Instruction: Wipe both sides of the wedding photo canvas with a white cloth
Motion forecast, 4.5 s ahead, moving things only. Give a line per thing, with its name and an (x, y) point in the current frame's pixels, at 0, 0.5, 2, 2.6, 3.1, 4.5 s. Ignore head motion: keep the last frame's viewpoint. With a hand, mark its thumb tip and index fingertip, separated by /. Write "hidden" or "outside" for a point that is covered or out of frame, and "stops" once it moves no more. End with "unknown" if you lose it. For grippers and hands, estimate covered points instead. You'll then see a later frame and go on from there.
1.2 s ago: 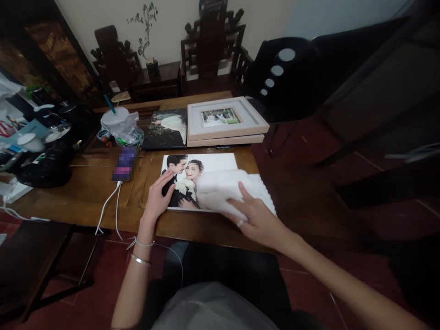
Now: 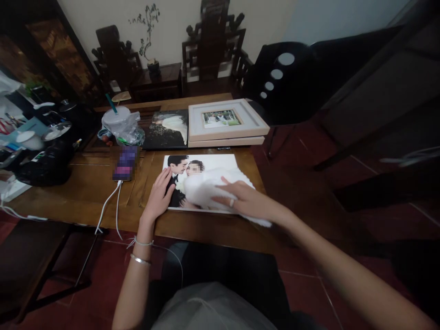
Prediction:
white cloth: (220, 191) (214, 177) (219, 169) (224, 196) (185, 161) (230, 171)
right hand: (214, 199)/(210, 202) (208, 196)/(196, 191) (203, 178)/(197, 177) (222, 213)/(214, 211) (173, 157)/(175, 165) (222, 177)/(224, 186)

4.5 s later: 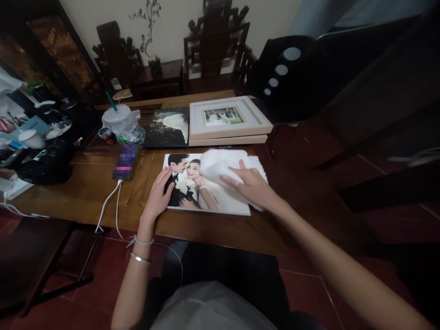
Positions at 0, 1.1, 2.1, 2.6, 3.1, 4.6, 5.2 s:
white cloth: (231, 171) (232, 194) (223, 211) (214, 156) (216, 206) (204, 173) (217, 168)
right hand: (222, 177)/(224, 186) (227, 215)/(218, 218) (221, 233)/(208, 234) (206, 150)/(206, 159) (208, 228)/(197, 228) (196, 191)/(184, 188) (206, 171)/(202, 175)

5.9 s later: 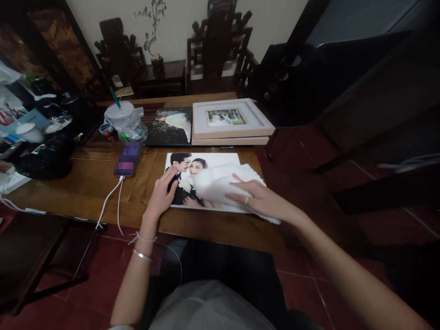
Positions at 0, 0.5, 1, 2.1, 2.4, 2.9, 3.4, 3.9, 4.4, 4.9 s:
white cloth: (229, 186) (235, 181) (242, 176) (237, 193) (230, 196) (219, 158) (220, 202) (210, 158) (210, 199) (192, 179)
left hand: (178, 181)/(180, 168) (177, 181)/(180, 169) (180, 182)/(182, 168) (179, 182)/(182, 168) (179, 183)/(182, 168) (179, 183)/(182, 168) (178, 182)/(180, 168) (176, 182)/(180, 168) (174, 179)/(180, 168) (154, 175)/(157, 161)

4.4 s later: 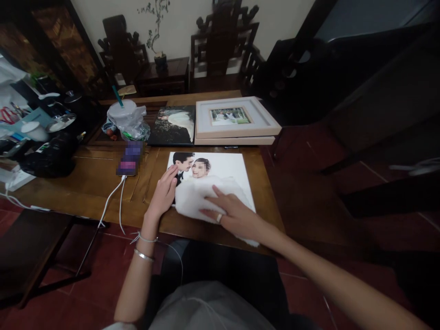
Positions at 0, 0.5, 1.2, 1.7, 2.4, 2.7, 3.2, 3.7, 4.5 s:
white cloth: (212, 200) (194, 179) (193, 159) (226, 156) (236, 174) (233, 151) (244, 210) (231, 161) (230, 163)
left hand: (176, 178)/(182, 168) (155, 174)/(159, 161) (181, 183)/(184, 172) stops
right hand: (203, 210)/(197, 214) (182, 195)/(176, 193) (181, 155)/(183, 162) (220, 150)/(222, 158) (228, 168)/(235, 179) (226, 143)/(227, 151) (239, 225)/(239, 232) (222, 160)/(219, 164) (223, 157)/(222, 165)

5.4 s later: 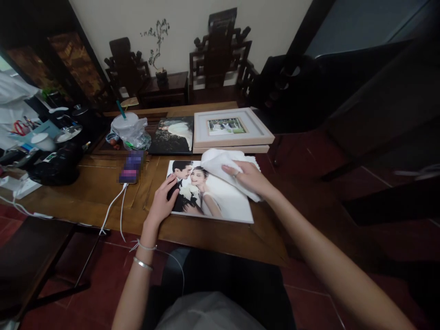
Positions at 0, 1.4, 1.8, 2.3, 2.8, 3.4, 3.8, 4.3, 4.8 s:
white cloth: (229, 169) (238, 218) (227, 177) (229, 189) (221, 181) (216, 210) (214, 166) (213, 207) (207, 171)
right hand: (223, 167)/(222, 171) (235, 238)/(236, 248) (221, 170)/(225, 179) (221, 196)/(219, 205) (216, 178)/(222, 188) (210, 221)/(210, 231) (207, 160)/(209, 168) (204, 223)/(198, 227) (194, 171)/(192, 177)

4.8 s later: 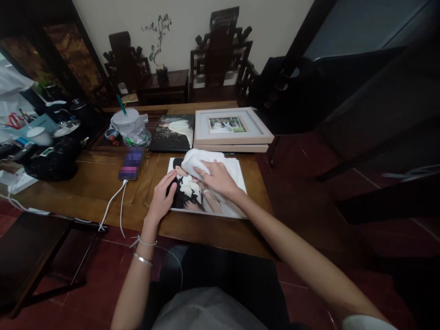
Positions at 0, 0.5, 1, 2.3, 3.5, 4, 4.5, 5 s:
white cloth: (208, 169) (223, 206) (190, 164) (233, 159) (230, 169) (227, 195) (219, 167) (217, 199)
right hand: (195, 168)/(193, 174) (222, 215)/(217, 217) (180, 162)/(182, 170) (226, 152)/(228, 159) (221, 167)/(220, 175) (220, 194)/(222, 204) (208, 166)/(208, 174) (210, 204)/(213, 215)

